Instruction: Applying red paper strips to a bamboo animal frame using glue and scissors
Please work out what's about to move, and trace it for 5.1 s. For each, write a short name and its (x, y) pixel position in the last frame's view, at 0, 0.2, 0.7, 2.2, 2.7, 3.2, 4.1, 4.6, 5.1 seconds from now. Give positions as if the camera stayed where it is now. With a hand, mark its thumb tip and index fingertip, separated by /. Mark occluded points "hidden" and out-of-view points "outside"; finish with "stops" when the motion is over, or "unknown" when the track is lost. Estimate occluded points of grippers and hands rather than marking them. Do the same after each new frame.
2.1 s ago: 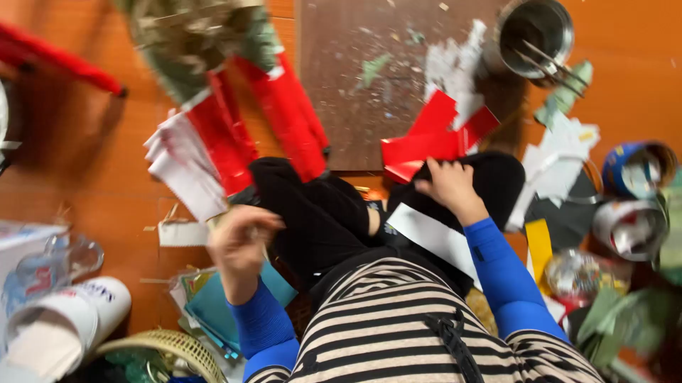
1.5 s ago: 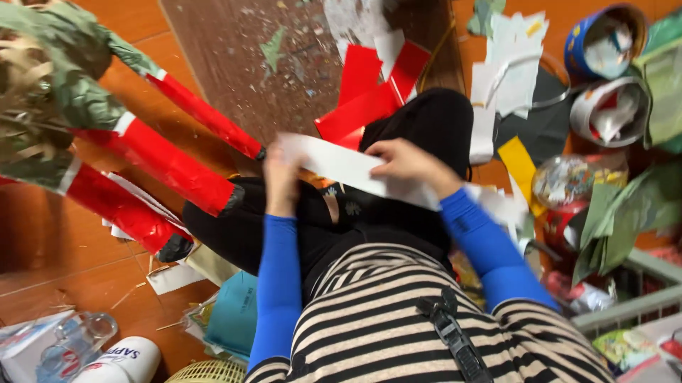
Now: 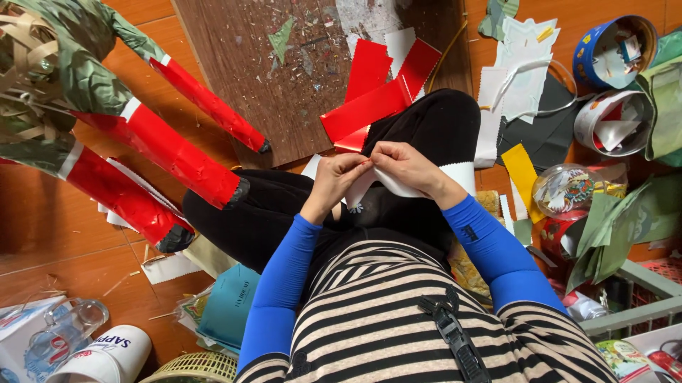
red paper strip with white back: (403, 185) (404, 182) (397, 148) (321, 91) (317, 87) (323, 88) (308, 78) (331, 117) (330, 116)
red paper strip with white back: hidden (355, 187) (355, 155) (350, 116) (345, 106) stops
thin glue stick: hidden hidden hidden outside (453, 3) (312, 42) (349, 165) (314, 77) hidden
left hand: (370, 166)/(372, 165) (359, 185)/(350, 185) (339, 155)/(343, 155) (333, 126)/(324, 121) (330, 126)/(323, 121) (341, 132)/(335, 128) (311, 122)/(316, 119) (333, 156)/(338, 151) (332, 154)/(336, 146)
right hand: (370, 156)/(374, 169) (371, 152)/(376, 164) (314, 243)/(318, 232) outside (460, 23)/(452, 16) (351, 62)/(335, 51) (384, 188)/(372, 177) (347, 108)/(333, 92) (420, 38)/(408, 15)

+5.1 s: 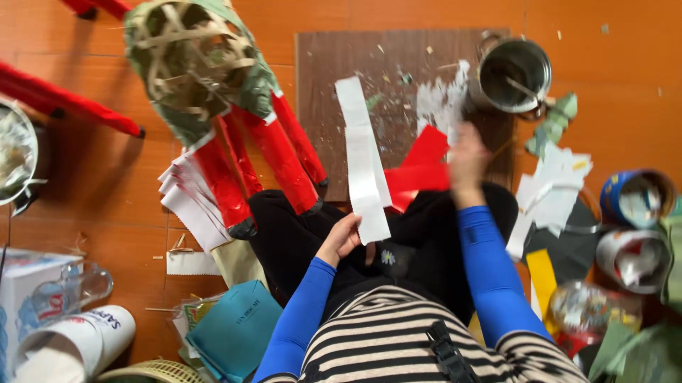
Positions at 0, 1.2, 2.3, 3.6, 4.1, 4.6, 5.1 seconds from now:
bamboo animal frame with red legs: (202, 74) (193, 83) (252, 71) (246, 82) (230, 81) (223, 73) (224, 68)
red paper strip with white back: (367, 184) (277, 101) (258, 116) (244, 135) (270, 120) (285, 81) (295, 83)
left hand: (362, 216)/(366, 210) (235, 117)/(265, 129) (281, 133)/(296, 133) (257, 129)/(268, 120) (261, 121)/(290, 138) (303, 124)/(276, 86) (301, 118)/(262, 83)
right hand: (460, 143)/(454, 125) (282, 110)/(276, 111) (278, 132)/(279, 130) (272, 148)/(269, 127) (305, 104)/(293, 90) (285, 125)/(292, 101) (305, 71)/(311, 79)

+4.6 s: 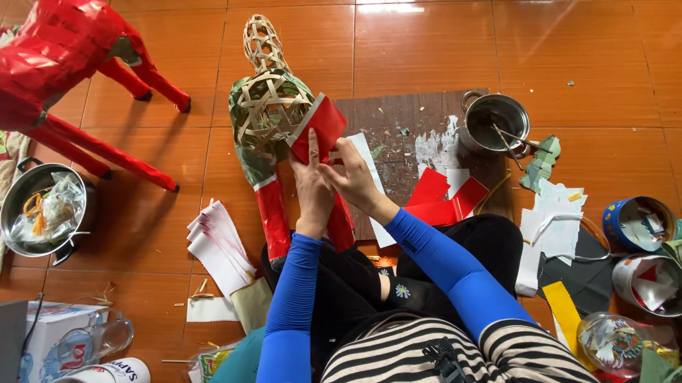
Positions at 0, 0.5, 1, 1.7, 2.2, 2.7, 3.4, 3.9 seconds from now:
red paper strip with white back: (319, 128) (327, 129) (319, 139) (314, 156) (308, 151) (304, 155) (304, 152) (308, 173)
left hand: (332, 163)/(311, 133) (331, 157)/(302, 129) (338, 170)/(298, 154) (340, 179)/(307, 157) (340, 177)/(303, 153) (334, 177)/(295, 155) (332, 172)/(304, 154) (336, 194)/(289, 167)
right hand: (319, 160)/(324, 142) (336, 119)/(340, 125) (340, 118)/(337, 128) (329, 124)/(326, 134) (321, 121)/(317, 129) (325, 133)/(322, 128) (318, 124)/(317, 103) (286, 142)/(305, 88)

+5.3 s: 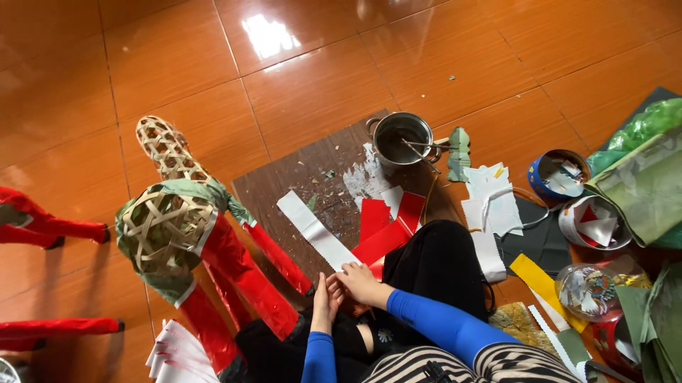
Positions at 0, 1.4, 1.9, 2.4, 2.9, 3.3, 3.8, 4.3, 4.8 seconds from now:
red paper strip with white back: (318, 234) (319, 259) (318, 254) (321, 250) (326, 260) (318, 250) (322, 248) (333, 265) (331, 278)
thin glue stick: (420, 155) (411, 152) (393, 168) (354, 201) (306, 228) (367, 305) (371, 311) (341, 256) (307, 248)
left hand: (319, 270)/(339, 269) (342, 278)/(335, 278) (339, 276)/(334, 277) (333, 274)/(334, 275) (340, 293)/(340, 292) (332, 287)/(336, 287) (333, 284)/(331, 290) (344, 301)/(349, 297) (343, 306)/(348, 302)
right hand: (344, 289)/(338, 278) (418, 171)/(418, 160) (403, 190)/(403, 179) (377, 217)/(371, 216) (339, 244)/(324, 235) (398, 319)/(387, 310) (403, 328)/(394, 320) (369, 270)/(359, 261) (333, 262)/(319, 252)

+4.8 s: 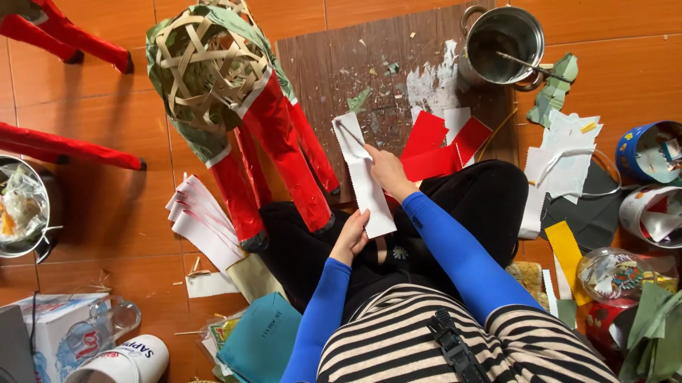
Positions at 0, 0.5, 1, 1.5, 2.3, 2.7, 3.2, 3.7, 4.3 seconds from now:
red paper strip with white back: (363, 176) (365, 177) (369, 173) (371, 176) (376, 161) (359, 167) (299, 263) (262, 124) (256, 104)
thin glue stick: (354, 137) (357, 140) (494, 53) (497, 77) (512, 73) stops
left hand: (369, 206)/(374, 204) (371, 206)/(373, 203) (373, 202)/(383, 199) (375, 203)/(384, 201) (381, 187)/(378, 171) (336, 166)/(331, 152) (261, 261)/(261, 262) (223, 144)/(230, 155) (198, 136)/(191, 137)
right hand: (375, 161)/(364, 146) (378, 163)/(367, 148) (479, 93)/(484, 81) (497, 92)/(503, 88) (413, 186)/(400, 192) (394, 213)/(398, 210) (341, 254)/(346, 256) (272, 102)/(275, 108) (282, 74)/(281, 81)

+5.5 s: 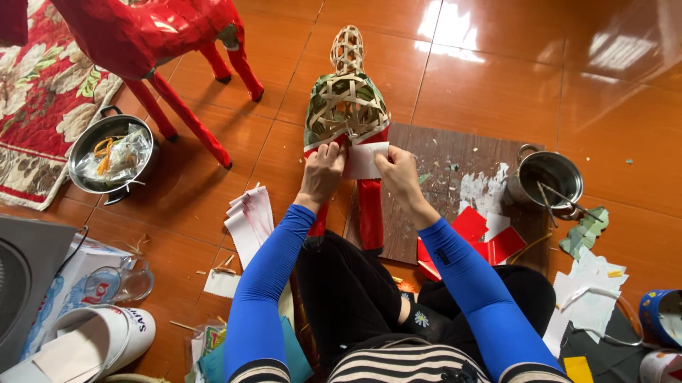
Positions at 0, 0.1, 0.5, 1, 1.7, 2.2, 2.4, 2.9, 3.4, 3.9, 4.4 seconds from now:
bamboo animal frame with red legs: (347, 115) (347, 115) (345, 115) (357, 105) (360, 110) (362, 118) (365, 119) (355, 117) (357, 116) (361, 116) (353, 123)
red paper strip with white back: (360, 160) (361, 160) (360, 160) (338, 141) (324, 139) (330, 151) (332, 153) (326, 150) (329, 149) (331, 148) (325, 158)
left hand: (339, 150)/(342, 143) (338, 147)/(339, 145) (333, 146)/(336, 151) (331, 163)/(336, 143) (310, 134)/(314, 134) (315, 126)/(317, 129) (318, 128)/(317, 123) (314, 131)/(320, 125) (318, 133)/(323, 120) (324, 128)/(330, 111) (286, 149)/(295, 135)
right hand: (378, 160)/(372, 161) (379, 160)/(373, 161) (378, 158)/(371, 159) (341, 133)/(342, 140) (343, 153)/(343, 134) (345, 152)/(338, 145) (346, 154)/(341, 145) (343, 148)/(336, 142) (343, 145)/(335, 144) (340, 146)/(333, 145) (345, 155)/(346, 138)

